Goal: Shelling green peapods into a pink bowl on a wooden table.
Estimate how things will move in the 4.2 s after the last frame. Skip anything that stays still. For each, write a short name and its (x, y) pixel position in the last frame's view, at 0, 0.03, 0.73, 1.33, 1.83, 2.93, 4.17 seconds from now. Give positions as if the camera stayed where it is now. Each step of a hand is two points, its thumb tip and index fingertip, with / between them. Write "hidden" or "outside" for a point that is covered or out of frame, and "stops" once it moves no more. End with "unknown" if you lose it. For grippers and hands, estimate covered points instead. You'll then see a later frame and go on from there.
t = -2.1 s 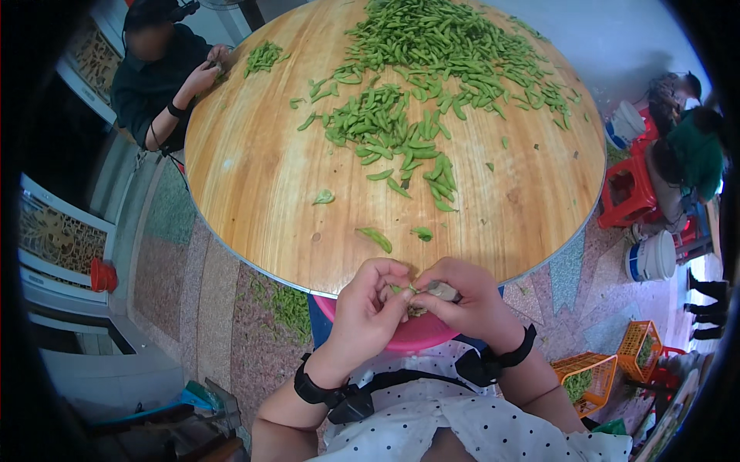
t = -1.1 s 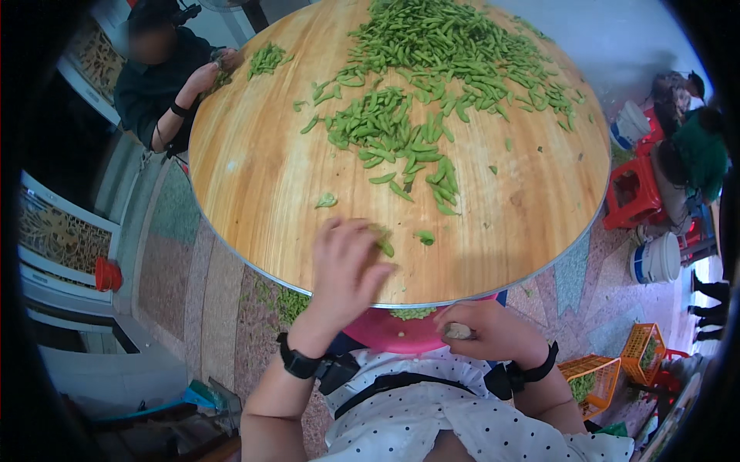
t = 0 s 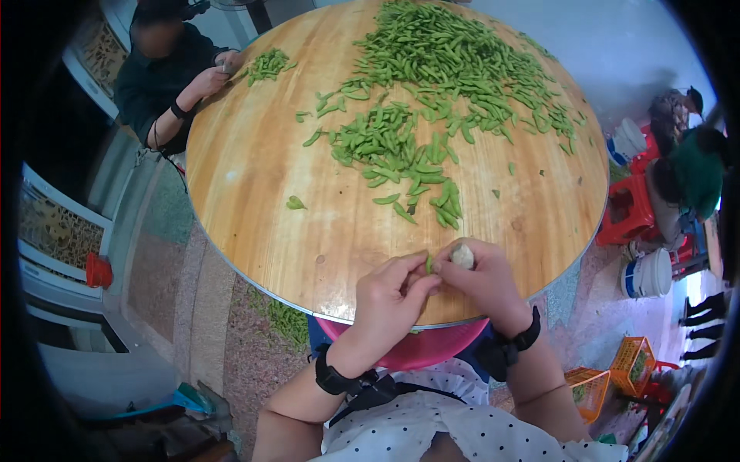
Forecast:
small tape-wrapped shelling blade: (461, 256) (463, 260) (449, 307) (451, 294) (453, 284) (427, 305) (457, 309)
green pea pod: (429, 266) (430, 269) (431, 294) (430, 296) (429, 294) (404, 325) hidden
left hand: (430, 278)/(428, 259) (431, 280)/(429, 261) (430, 308)/(426, 296) (421, 297)/(428, 292) (420, 293)/(422, 290) (403, 323)/(398, 306) (392, 223)/(373, 220)
right hand: (441, 264)/(441, 267) (441, 268)/(439, 271) (445, 291)/(447, 315) (441, 307)/(439, 315) (428, 301)/(434, 290) (416, 327)/(413, 318) (445, 327)/(449, 315)

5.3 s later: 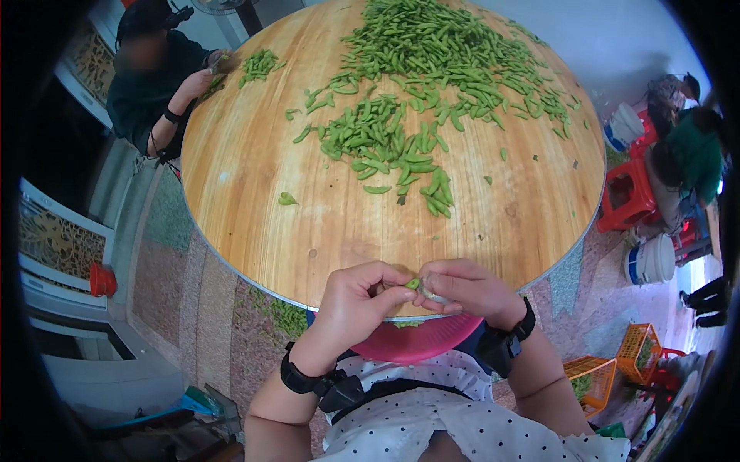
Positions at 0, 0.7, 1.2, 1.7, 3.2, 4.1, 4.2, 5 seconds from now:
small tape-wrapped shelling blade: (435, 295) (439, 290) (438, 290) (455, 328) hidden (461, 282) (445, 291) (432, 300)
green pea pod: (413, 284) (418, 286) (416, 301) hidden hidden hidden hidden hidden
green pea pod: (377, 189) (377, 189) (377, 189) (377, 189) (425, 269) (421, 287) (422, 292) (409, 320)
left hand: (410, 292)/(410, 281) (407, 283)/(411, 284) (406, 293)/(411, 298) (276, 328)/(270, 320) (421, 278)/(424, 271) (415, 287)/(418, 287) (416, 290)/(420, 289) (404, 316)/(404, 299)
right hand: (430, 280)/(421, 301) (431, 300)/(434, 297) (418, 305)/(423, 294) (444, 343)/(437, 330) (436, 274)/(430, 285) (434, 301)/(444, 290) (427, 304)/(439, 287) (418, 321)/(421, 310)

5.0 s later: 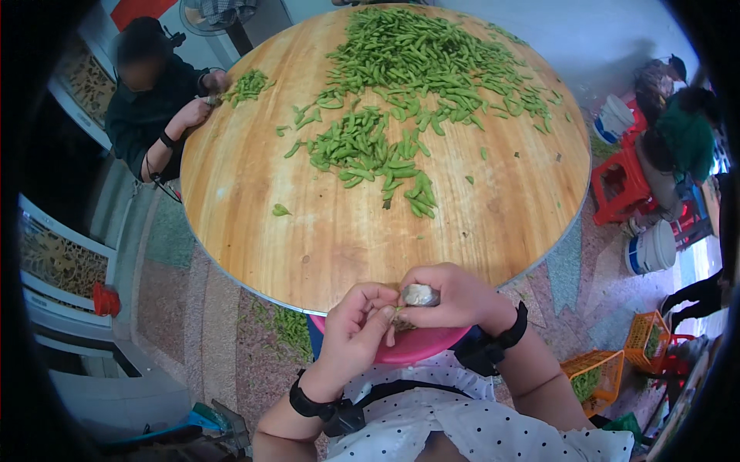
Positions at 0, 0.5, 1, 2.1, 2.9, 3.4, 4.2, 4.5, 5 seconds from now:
small tape-wrapped shelling blade: (420, 296) (387, 312) (430, 314) (458, 188) (416, 287) (423, 301) (425, 301) (427, 294) (438, 289)
bunch of green pea pods: (410, 184) (410, 184) (410, 184) (392, 222) (380, 224) stops
green pea pod: hidden hidden hidden hidden (402, 278) (402, 293) stops
left hand: (394, 312)/(393, 296) (376, 323)/(373, 298) (267, 317)/(269, 311) (379, 245)/(383, 232) (399, 286)/(402, 277) (402, 300)/(399, 294) (403, 302)/(402, 296) (404, 301)/(405, 294) (394, 296)/(399, 294)
right hand: (407, 317)/(410, 306) (386, 323)/(394, 309) (425, 324)/(424, 309) (443, 192)/(437, 183) (419, 282)/(412, 299) (419, 290)/(410, 308) (420, 292)/(415, 315) (419, 299)/(421, 313) (411, 310)/(420, 294)

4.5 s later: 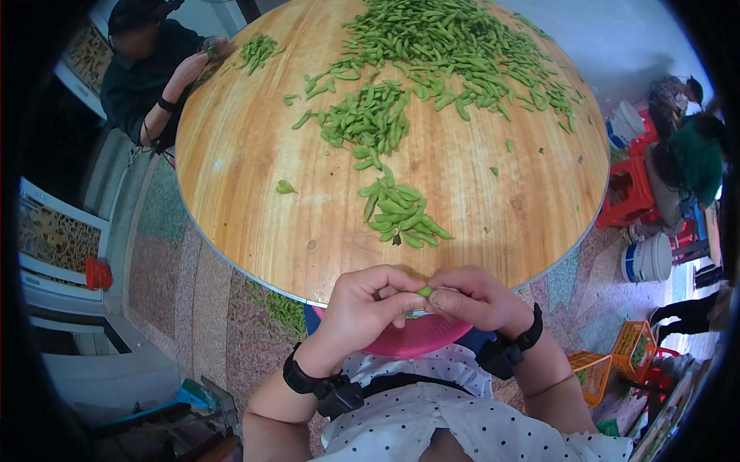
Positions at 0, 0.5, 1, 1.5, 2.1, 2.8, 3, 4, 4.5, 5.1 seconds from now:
small tape-wrapped shelling blade: (446, 293) (458, 288) (441, 319) (478, 308) (447, 275) (441, 282) (439, 285) (445, 289) (456, 285) (454, 288)
green pea pod: (437, 229) (437, 229) (437, 229) (434, 242) (430, 259) (419, 269) (421, 270) (418, 280) (423, 287) (428, 313)
left hand: (420, 299)/(421, 290) (409, 292)/(413, 290) (336, 322)/(338, 314) (438, 244)/(446, 233) (417, 274)/(424, 258) (420, 289)/(423, 268) (418, 287)/(420, 270) (406, 274)/(420, 281) (420, 299)/(422, 298) (418, 312)/(428, 313)
right hand: (438, 299)/(437, 313) (429, 310)/(438, 292) (425, 340)/(425, 325) (461, 324)/(466, 311) (453, 265)/(435, 280) (434, 277)/(425, 283) (443, 275)/(438, 292) (437, 298)/(433, 297) (434, 293)/(433, 280) (436, 307)/(433, 296)

